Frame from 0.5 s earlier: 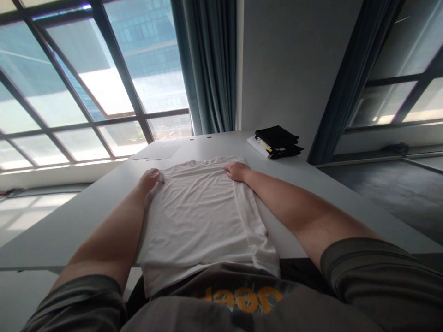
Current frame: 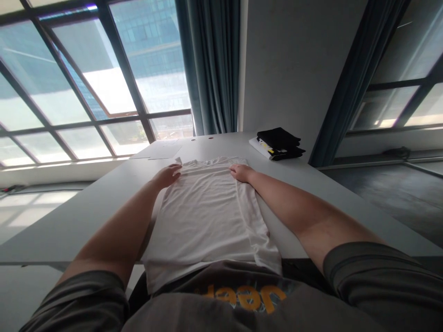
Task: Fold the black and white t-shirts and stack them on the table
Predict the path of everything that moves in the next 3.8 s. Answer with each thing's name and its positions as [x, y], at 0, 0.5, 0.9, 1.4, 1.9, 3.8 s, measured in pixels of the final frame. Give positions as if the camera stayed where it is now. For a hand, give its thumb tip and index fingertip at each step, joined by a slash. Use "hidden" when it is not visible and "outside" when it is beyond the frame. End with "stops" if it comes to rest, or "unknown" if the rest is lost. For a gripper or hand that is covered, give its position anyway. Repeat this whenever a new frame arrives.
white t-shirt: [206, 212] [210, 211] [213, 207] [215, 206] [217, 212] [209, 205]
left hand: [179, 174]/[181, 166] [188, 177]/[189, 172] [182, 178]/[181, 173] [168, 269]/[177, 249] [149, 257]/[148, 260] [177, 227]/[181, 218]
right hand: [231, 173]/[228, 170] [233, 168]/[230, 166] [238, 170]/[237, 165] [266, 243]/[259, 233] [290, 249]/[297, 246] [195, 160]/[197, 162]

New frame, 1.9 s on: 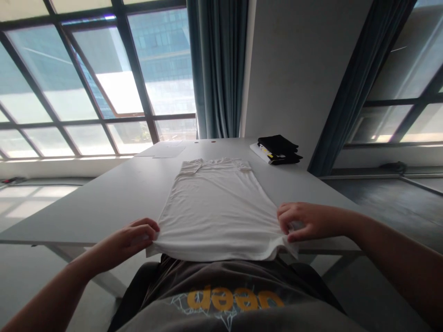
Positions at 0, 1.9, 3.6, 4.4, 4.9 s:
white t-shirt: [218, 205] [210, 201] [208, 195] [213, 188] [214, 188]
left hand: [155, 240]/[153, 245] [182, 214]/[186, 207] [162, 188]/[160, 183] [168, 181]/[162, 177] [168, 180]/[165, 177]
right hand: [284, 240]/[290, 239] [198, 160]/[200, 162] [232, 163]/[238, 162] [253, 170]/[250, 168] [250, 170]/[250, 168]

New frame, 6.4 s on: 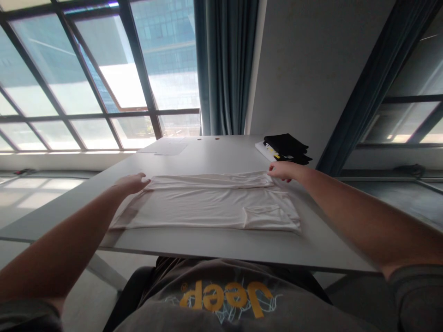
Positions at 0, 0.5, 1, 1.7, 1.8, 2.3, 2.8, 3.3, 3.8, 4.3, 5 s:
left hand: [150, 181]/[144, 177] [153, 177]/[150, 175] [156, 180]/[156, 175] [177, 187]/[176, 184] [174, 186]/[174, 184] [163, 186]/[162, 187] [175, 183]/[176, 178] [165, 182]/[165, 174] [130, 219]/[132, 217] [121, 212]/[122, 212] [137, 199]/[135, 197]
right hand: [268, 175]/[270, 173] [267, 170]/[266, 169] [259, 177]/[260, 174] [259, 184]/[253, 182] [260, 184]/[254, 183] [269, 183]/[264, 185] [242, 178]/[239, 173] [254, 173]/[251, 164] [288, 218]/[271, 214] unknown

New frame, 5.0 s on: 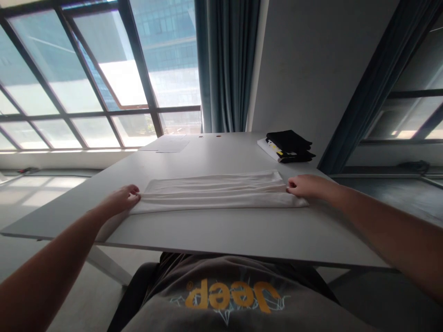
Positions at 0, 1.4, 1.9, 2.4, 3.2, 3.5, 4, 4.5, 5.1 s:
white t-shirt: [215, 192] [195, 188] [196, 186] [194, 184] [189, 191] [193, 187] [205, 185] [208, 180] [207, 184]
left hand: [140, 197]/[138, 194] [152, 203]/[151, 200] [146, 206]/[145, 202] [139, 202]/[141, 199] [134, 192]/[139, 197] [169, 170]/[168, 172] [186, 180]/[185, 178] [165, 203]/[178, 199] [164, 199]/[170, 201]
right hand: [287, 190]/[290, 191] [227, 166]/[229, 165] [243, 164]/[244, 160] [175, 223]/[167, 218] [154, 245]/[151, 240] [189, 199]/[189, 192] [213, 193]/[208, 188] [194, 214]/[185, 207] [195, 223]/[194, 220]

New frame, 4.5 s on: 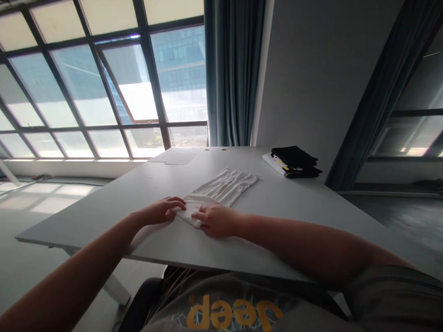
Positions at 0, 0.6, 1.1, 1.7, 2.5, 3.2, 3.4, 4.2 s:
white t-shirt: [216, 194] [215, 198] [219, 221] [221, 220] [222, 224] [221, 223] [219, 221] [224, 217]
left hand: [174, 215]/[186, 212] [173, 211]/[178, 213] [192, 226]/[195, 230] [215, 180]/[214, 180] [201, 193]/[204, 194] [209, 237]/[212, 226] [197, 250]/[207, 243] [199, 205]/[199, 207]
right hand: [202, 228]/[193, 220] [203, 237]/[202, 234] [244, 229]/[238, 230] [240, 182]/[239, 180] [249, 202]/[238, 198] [238, 256]/[232, 243] [239, 267]/[221, 237] [247, 216]/[250, 219]

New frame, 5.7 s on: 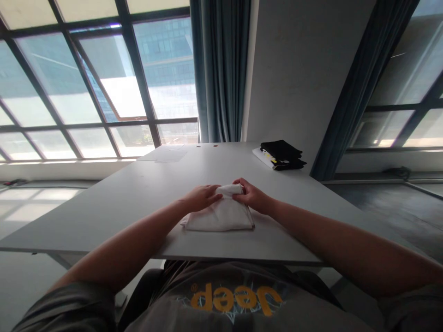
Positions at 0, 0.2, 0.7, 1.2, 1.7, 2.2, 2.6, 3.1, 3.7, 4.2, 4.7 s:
white t-shirt: [221, 211] [227, 209] [222, 213] [242, 154] [267, 148] [284, 144] stops
left hand: [221, 195]/[220, 192] [226, 193]/[220, 197] [215, 190]/[214, 194] [211, 194]/[211, 195] [211, 194]/[211, 195] [218, 189]/[217, 190] [225, 189]/[231, 186] [212, 187]/[213, 181] stops
right hand: [233, 198]/[234, 187] [238, 189]/[239, 178] [233, 205]/[225, 196] [246, 149]/[238, 144] unknown

